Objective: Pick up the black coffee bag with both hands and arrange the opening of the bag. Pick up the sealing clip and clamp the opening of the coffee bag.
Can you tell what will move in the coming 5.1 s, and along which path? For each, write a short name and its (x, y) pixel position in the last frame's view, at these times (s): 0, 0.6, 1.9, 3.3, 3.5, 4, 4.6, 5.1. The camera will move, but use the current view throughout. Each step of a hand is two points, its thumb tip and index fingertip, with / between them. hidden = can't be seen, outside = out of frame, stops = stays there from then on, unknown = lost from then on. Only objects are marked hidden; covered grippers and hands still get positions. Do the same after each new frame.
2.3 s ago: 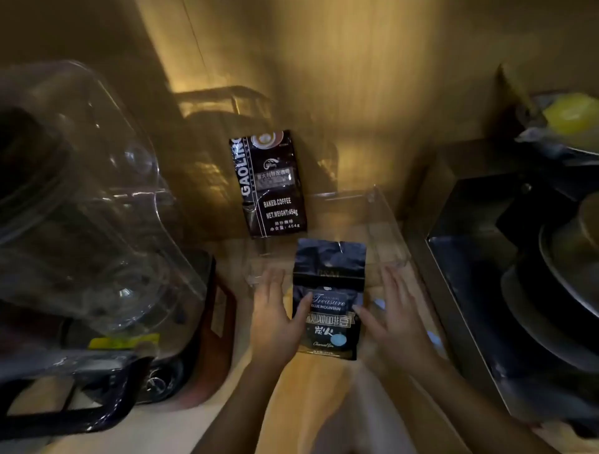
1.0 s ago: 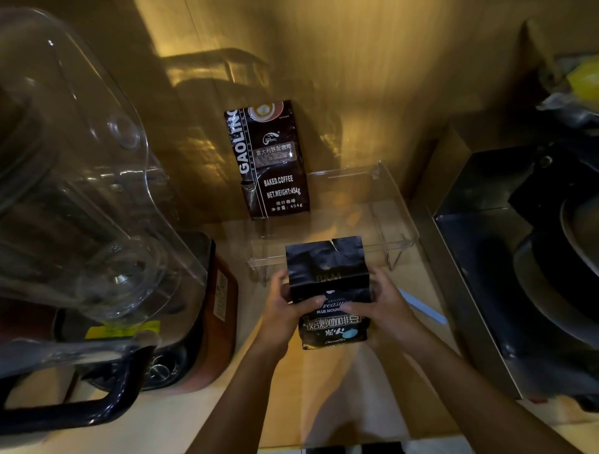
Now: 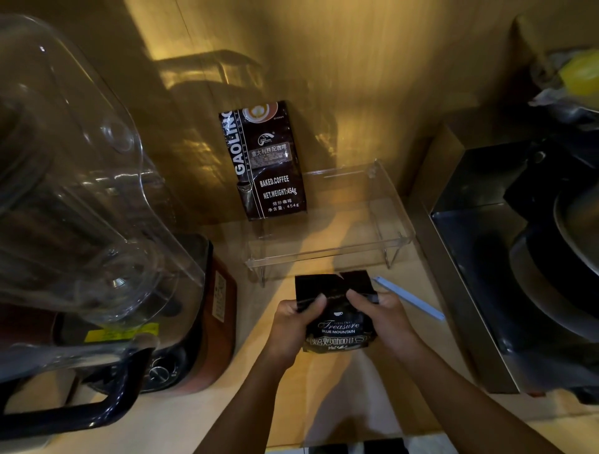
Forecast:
black Treasure coffee bag: (337, 320) (341, 321) (338, 303) (337, 318) (337, 319) (338, 330) (350, 333) (352, 336)
left hand: (326, 303)/(334, 303) (332, 320)/(335, 309) (315, 283)/(321, 286) (322, 302)/(323, 285) (314, 298)/(318, 284) (322, 297)/(320, 301) (348, 295)/(352, 297) (356, 298)/(360, 300)
right hand: (343, 298)/(342, 297) (344, 321)/(346, 305) (363, 289)/(358, 283) (361, 298)/(357, 280) (362, 297)/(357, 283) (363, 301)/(358, 300) (375, 302)/(370, 304) (369, 305)/(367, 305)

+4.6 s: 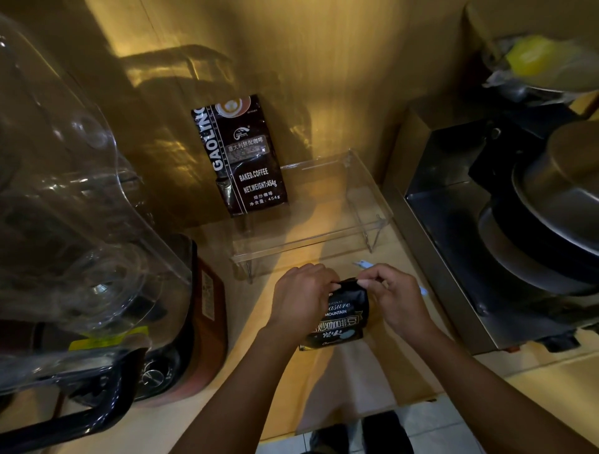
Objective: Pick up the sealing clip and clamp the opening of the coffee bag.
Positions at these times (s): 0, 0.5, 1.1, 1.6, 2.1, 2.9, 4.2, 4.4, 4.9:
black Treasure coffee bag: (341, 314) (344, 316) (340, 313) (342, 314) (334, 313) (326, 309) stops
light blue sealing clip: (393, 277) (393, 277) (393, 277) (393, 277) (393, 277) (393, 277) (375, 265) (377, 267) (382, 262)
left hand: (336, 278)/(339, 279) (343, 280)/(347, 282) (347, 275)/(347, 277) (347, 274)/(345, 277) (334, 276)/(331, 278) (313, 274)/(290, 284) (322, 272)/(322, 278) (324, 272)/(321, 280) (324, 271)/(325, 275)
right hand: (362, 282)/(357, 284) (357, 285)/(355, 285) (353, 273)/(352, 279) (355, 274)/(356, 282) (355, 273)/(355, 278) (352, 266)/(353, 273) (379, 275)/(385, 259) (385, 286)/(389, 270) (391, 282)/(390, 281)

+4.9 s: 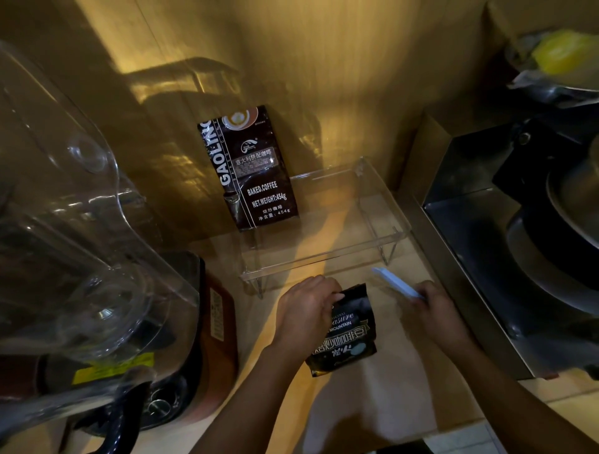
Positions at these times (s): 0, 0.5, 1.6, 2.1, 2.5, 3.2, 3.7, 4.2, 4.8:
black Treasure coffee bag: (344, 331) (344, 325) (349, 330) (348, 325) (339, 322) (347, 319) (351, 319) (359, 321) (353, 321)
light blue sealing clip: (403, 286) (392, 268) (392, 287) (393, 276) (389, 266) (396, 251) (400, 247) (389, 255) (404, 247)
left hand: (338, 290)/(339, 294) (330, 285)/(342, 284) (337, 279)/(337, 292) (337, 271)/(338, 287) (333, 264)/(334, 282) (342, 277)/(345, 279) (336, 279)/(339, 277) (345, 282)/(350, 283) (357, 282)/(355, 279)
right hand: (409, 298)/(409, 297) (392, 275)/(390, 271) (383, 300)/(377, 279) (384, 295)/(377, 276) (377, 292)/(374, 280) (391, 287)/(391, 280) (382, 285)/(376, 272) (364, 288)/(358, 276) (383, 283)/(382, 274)

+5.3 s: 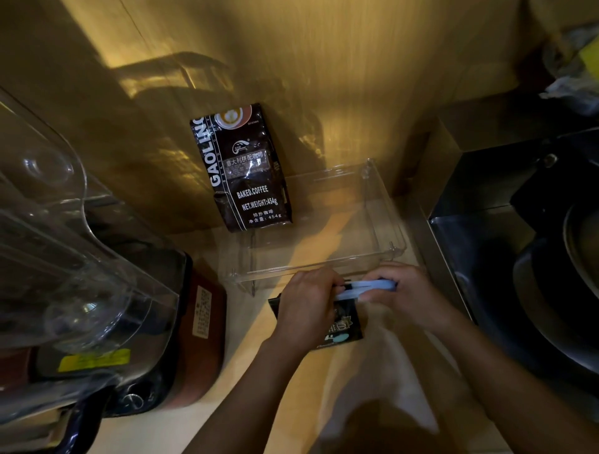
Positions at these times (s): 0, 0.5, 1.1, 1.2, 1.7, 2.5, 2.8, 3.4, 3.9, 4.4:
black Treasure coffee bag: (341, 320) (347, 314) (346, 313) (347, 313) (350, 314) (344, 314) (337, 316) (334, 314) (345, 312) (348, 306)
light blue sealing clip: (359, 288) (360, 292) (359, 294) (357, 292) (349, 294) (344, 298) (338, 298) (335, 298) (345, 291) (341, 288)
left hand: (335, 288)/(342, 286) (343, 288)/(342, 288) (338, 289)/(339, 294) (338, 290)/(339, 293) (339, 290)/(343, 295) (330, 296)/(335, 298) (322, 296)/(320, 298) (319, 304)/(312, 294) (341, 294)/(339, 283) (330, 295)/(336, 285)
right hand: (359, 296)/(359, 289) (359, 295)/(359, 290) (370, 302)/(373, 289) (367, 301)/(369, 286) (352, 300)/(354, 285) (349, 304)/(352, 290) (347, 302)/(348, 286) (348, 304)/(349, 288) (346, 300)/(348, 285) (352, 290)/(350, 284)

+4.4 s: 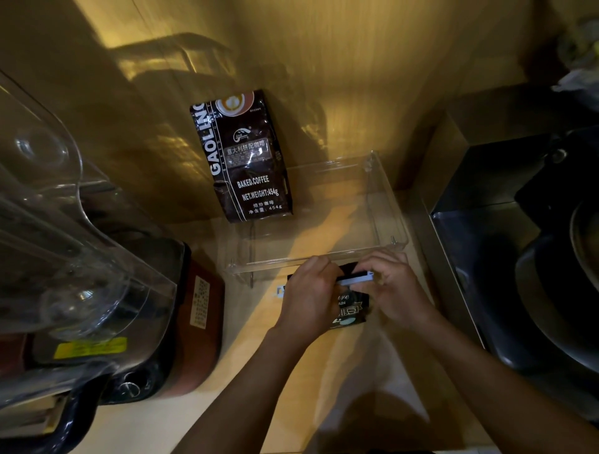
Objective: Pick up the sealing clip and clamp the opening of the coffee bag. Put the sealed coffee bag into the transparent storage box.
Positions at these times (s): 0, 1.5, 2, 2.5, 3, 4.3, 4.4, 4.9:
black Treasure coffee bag: (347, 300) (332, 302) (323, 302) (320, 302) (318, 304) (313, 306) (314, 306) (325, 304)
light blue sealing clip: (341, 281) (330, 281) (318, 281) (314, 282) (312, 283) (309, 284) (310, 283) (323, 280)
left hand: (330, 288)/(336, 278) (318, 285)/(312, 271) (306, 284)/(304, 271) (308, 284)/(304, 272) (297, 291)/(292, 279) (300, 285)/(291, 281) (301, 286)/(291, 281) (312, 313)/(300, 277)
right hand: (351, 284)/(350, 277) (348, 277)/(349, 272) (330, 289)/(333, 274) (325, 280)/(332, 277) (327, 287)/(332, 278) (320, 284)/(324, 279) (322, 288)/(324, 278) (333, 304)/(343, 257)

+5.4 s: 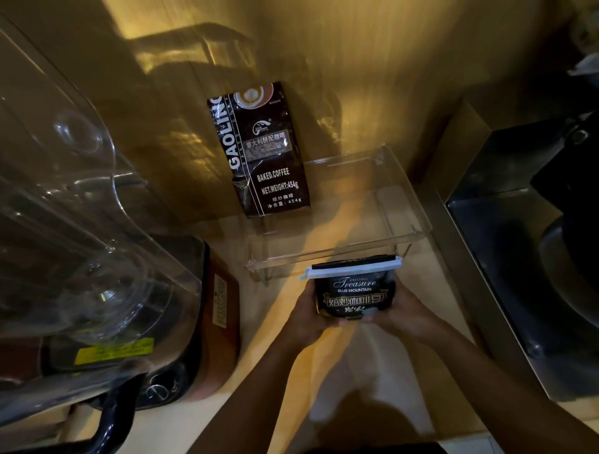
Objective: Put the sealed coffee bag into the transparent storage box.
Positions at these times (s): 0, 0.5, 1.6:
black Treasure coffee bag: (355, 290) (380, 253) (359, 148)
light blue sealing clip: (352, 269) (382, 220) (351, 109)
left hand: (347, 328)/(335, 277) (358, 297)/(341, 246) (341, 178)/(322, 146)
right hand: (363, 322)/(363, 279) (381, 302)/(383, 252) (369, 177)/(382, 141)

